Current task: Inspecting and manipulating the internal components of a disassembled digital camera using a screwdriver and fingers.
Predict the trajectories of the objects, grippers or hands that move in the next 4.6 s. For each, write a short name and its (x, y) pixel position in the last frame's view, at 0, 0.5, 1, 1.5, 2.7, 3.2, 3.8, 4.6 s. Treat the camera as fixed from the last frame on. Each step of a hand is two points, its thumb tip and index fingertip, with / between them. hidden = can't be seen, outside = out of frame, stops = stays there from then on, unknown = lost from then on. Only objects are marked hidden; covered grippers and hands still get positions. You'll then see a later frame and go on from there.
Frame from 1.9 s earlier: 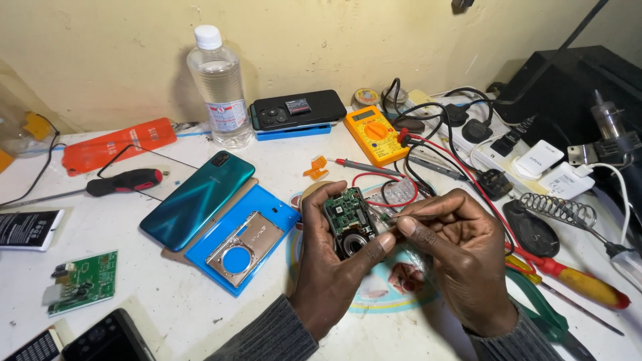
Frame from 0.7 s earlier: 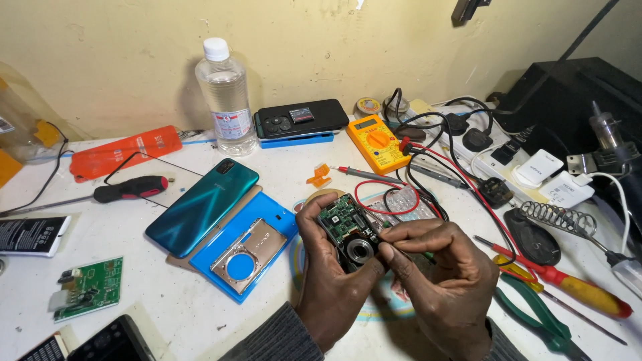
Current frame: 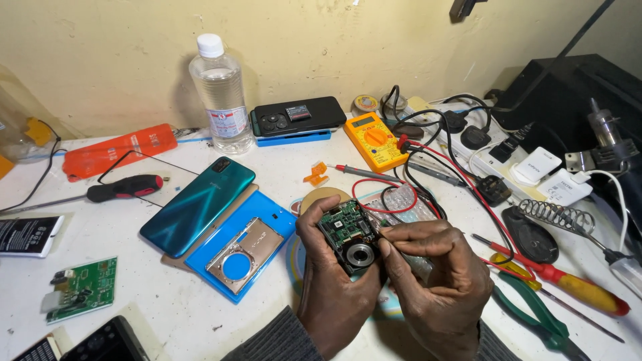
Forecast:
black smartphone with small battery on top: (298, 115) (298, 115) (298, 115) (295, 125) (328, 101) (329, 103) (327, 107) (327, 113)
thin metal tool: hidden (381, 223) (328, 154) (293, 107) (347, 84) (349, 89) (345, 91) (341, 95)
right hand: (386, 242)/(402, 250) (396, 231)/(412, 227) (323, 139)/(311, 113) (299, 143)/(288, 116) (355, 115)/(341, 93) (361, 135)/(342, 99) (361, 146)/(339, 102) (359, 141)/(334, 105)

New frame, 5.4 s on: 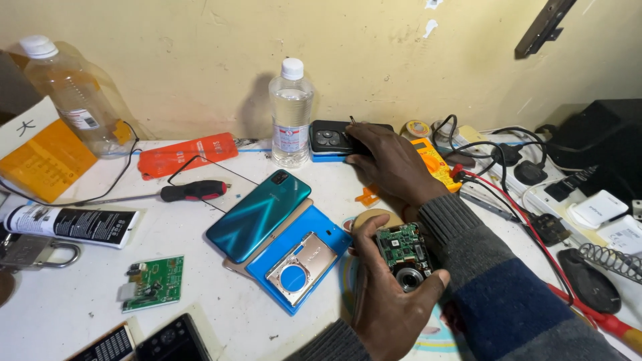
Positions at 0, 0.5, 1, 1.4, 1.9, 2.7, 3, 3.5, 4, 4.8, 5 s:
disassembled digital camera body: (404, 258) (406, 261) (409, 264) (405, 253) (397, 246) (376, 241) (384, 243) (422, 257) (413, 267) (411, 275) (410, 275)
thin metal tool: (352, 121) (454, 200) (449, 222) (444, 240) (463, 232) (425, 250) (430, 246) (461, 273) (448, 248) (440, 264) (438, 264)
left hand: (443, 274)/(389, 220) (441, 272)/(395, 233) (443, 274)/(398, 232) (441, 268)/(399, 223) (437, 272)/(382, 216) (402, 243)/(349, 219) (397, 238)/(356, 224) (430, 262)/(415, 229) (447, 271)/(415, 231) (439, 272)/(412, 244) (436, 278)/(414, 245)
right hand: (347, 158)/(348, 127) (466, 210)/(458, 194) (469, 241)/(487, 251) (462, 239)/(468, 240) (456, 241)/(452, 218) (430, 257)/(448, 264) (437, 253)/(455, 257) (471, 237)/(496, 240) (461, 251)/(481, 255) (445, 266)/(468, 277) (443, 266)/(466, 280)

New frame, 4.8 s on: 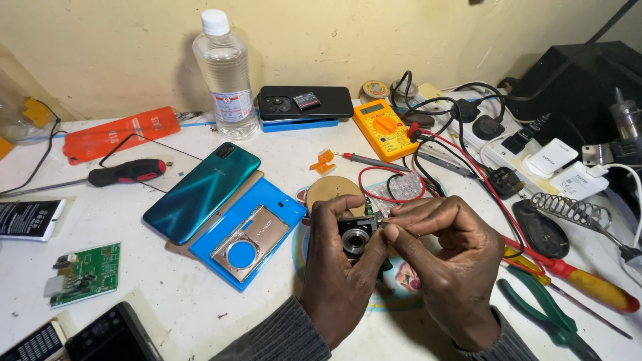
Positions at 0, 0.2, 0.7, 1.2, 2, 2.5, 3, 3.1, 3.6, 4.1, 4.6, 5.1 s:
disassembled digital camera body: (358, 239) (359, 239) (359, 238) (358, 243) (354, 244) (354, 248) (351, 246) (351, 246) (352, 245) (345, 238) (356, 239) (355, 236)
thin metal tool: (383, 225) (382, 225) (392, 238) (401, 251) (386, 221) (394, 240) (372, 235) (370, 236) (383, 242) hidden hidden hidden
left hand: (384, 233)/(359, 207) (385, 239)/(362, 208) (374, 238)/(367, 214) (383, 242)/(371, 213) (352, 216)/(355, 207) (360, 217)/(358, 209) (358, 216)/(352, 207) (357, 217)/(350, 207) (366, 220)/(354, 206) (330, 212)/(338, 191) (327, 202)/(324, 176) (359, 216)/(337, 184)
right hand: (389, 226)/(410, 235) (387, 227)/(408, 238) (379, 230)/(393, 248) (392, 230)/(415, 227) (394, 227)/(418, 229) (403, 243)/(425, 240) (382, 234)/(398, 230) (379, 235)/(396, 235) (395, 224)/(411, 229) (363, 234)/(365, 241) (367, 235)/(355, 245) (363, 271)/(357, 226)

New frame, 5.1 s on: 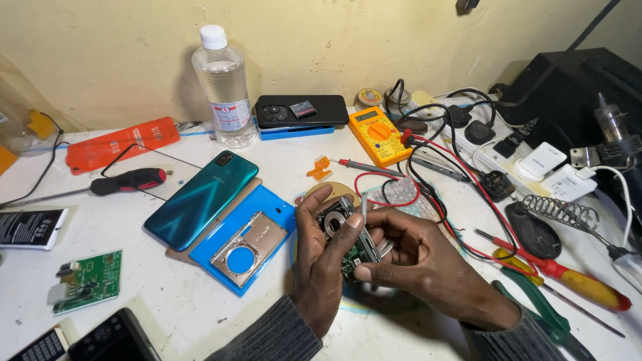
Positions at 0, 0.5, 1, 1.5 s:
disassembled digital camera body: (349, 239) (361, 221) (345, 218) (333, 214)
left hand: (353, 219)/(332, 188) (375, 226)/(345, 194) (356, 221)/(333, 185) (342, 210)/(314, 193)
right hand: (357, 273)/(352, 230) (379, 250)/(374, 211) (405, 206)/(402, 192) (380, 232)/(392, 229)

